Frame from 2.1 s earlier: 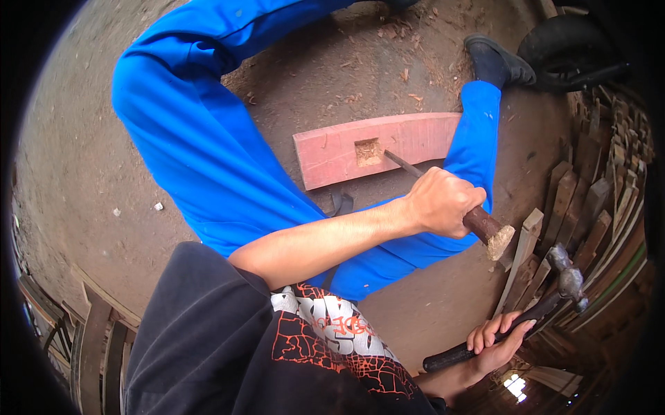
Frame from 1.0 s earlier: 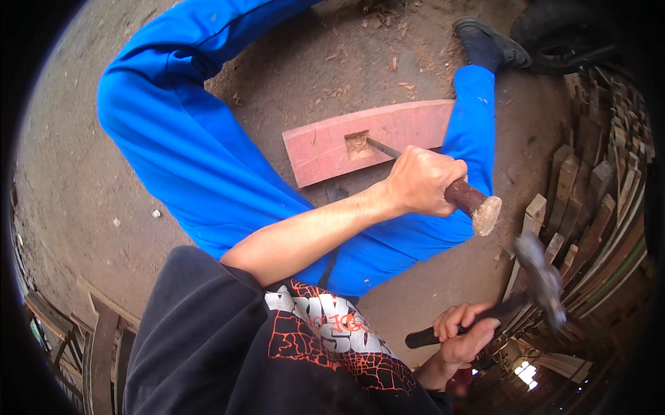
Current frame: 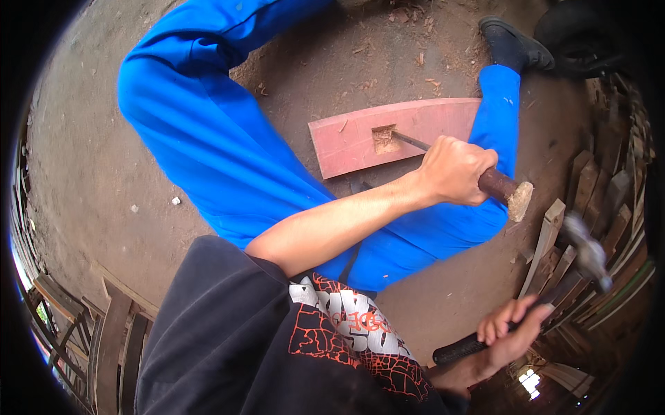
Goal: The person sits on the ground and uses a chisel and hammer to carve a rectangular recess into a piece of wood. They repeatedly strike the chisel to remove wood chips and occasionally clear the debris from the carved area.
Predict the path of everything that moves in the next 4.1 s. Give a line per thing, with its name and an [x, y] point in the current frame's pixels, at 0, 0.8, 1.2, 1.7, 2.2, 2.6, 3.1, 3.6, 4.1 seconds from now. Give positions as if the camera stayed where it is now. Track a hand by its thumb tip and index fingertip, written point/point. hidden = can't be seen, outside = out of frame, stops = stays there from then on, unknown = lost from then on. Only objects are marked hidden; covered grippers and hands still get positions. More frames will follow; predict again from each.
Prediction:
wooden-handled chisel: [480, 176] [479, 199] [477, 199] [477, 195] [475, 176] [492, 157] [428, 40] [405, 111] [403, 135]
ball-peen hammer: [534, 307] [517, 294] [520, 298] [541, 332] [554, 328] [533, 283] [454, 233] [412, 212] [409, 211]
left hand: [482, 180]/[481, 170] [480, 202]/[482, 193] [481, 200]/[481, 192] [481, 195]/[481, 188] [476, 174]/[473, 168] [489, 166]/[486, 154] [458, 57]/[440, 60] [436, 113]/[412, 122] [431, 134]/[405, 138]
right hand: [552, 315]/[518, 317] [525, 300]/[494, 307] [527, 305]/[494, 312] [539, 346]/[505, 336] [552, 335]/[520, 323] [547, 285]/[512, 287] [457, 234]/[435, 249] [410, 206]/[397, 225] [405, 204]/[392, 220]

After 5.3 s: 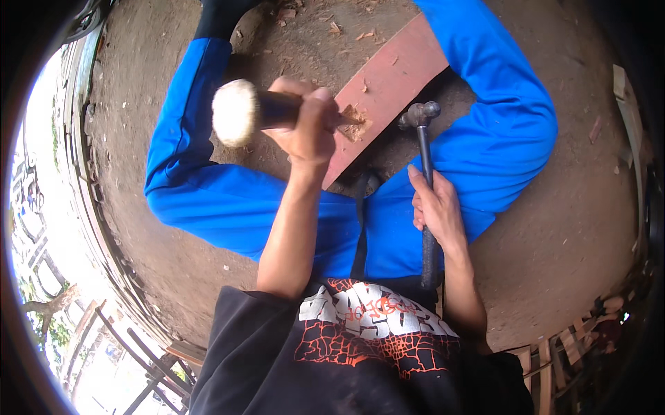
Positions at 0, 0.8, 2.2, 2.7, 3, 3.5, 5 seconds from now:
wooden-handled chisel: [285, 111] [242, 112] [293, 94] [255, 102] [234, 113] [244, 108] [247, 120]
ball-peen hammer: [427, 176] [430, 173] [406, 128] [321, 116] [304, 105] [321, 101] [422, 112]
curved reddish wooden block: [382, 88] [382, 88] [319, 42] [314, 47] [304, 56] [309, 49] [324, 40]
left hand: [319, 89]/[309, 104] [276, 104]/[268, 110] [298, 99]/[279, 73] [264, 105]/[242, 82] [242, 104]/[234, 84] [245, 97]/[239, 80] [275, 111]/[262, 116]
right hand: [412, 168]/[416, 190] [413, 169]/[416, 189] [397, 128]/[413, 150] [322, 106]/[342, 139] [296, 111]/[320, 126] [315, 104]/[339, 123] [402, 106]/[404, 123]

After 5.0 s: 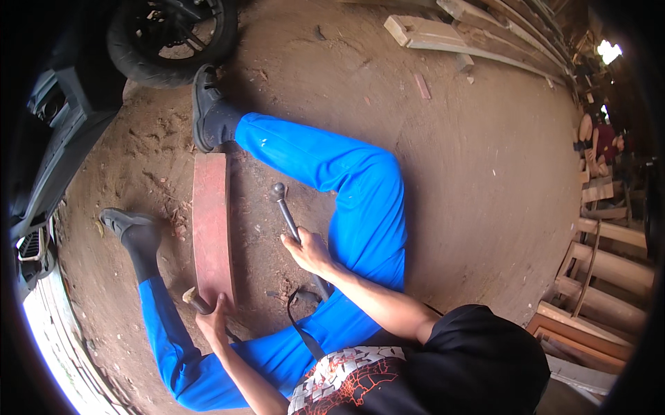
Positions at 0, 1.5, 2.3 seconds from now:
wooden-handled chisel: [208, 312] [220, 326] [184, 395]
ball-peen hammer: [294, 230] [280, 224] [280, 224]
curved reddish wooden block: [212, 230] [200, 227] [222, 241]
left hand: [219, 296]/[215, 304] [225, 320]/[195, 309] [171, 375]/[152, 375]
right hand: [282, 237]/[294, 244] [200, 261]/[179, 261] [235, 280]/[228, 266]

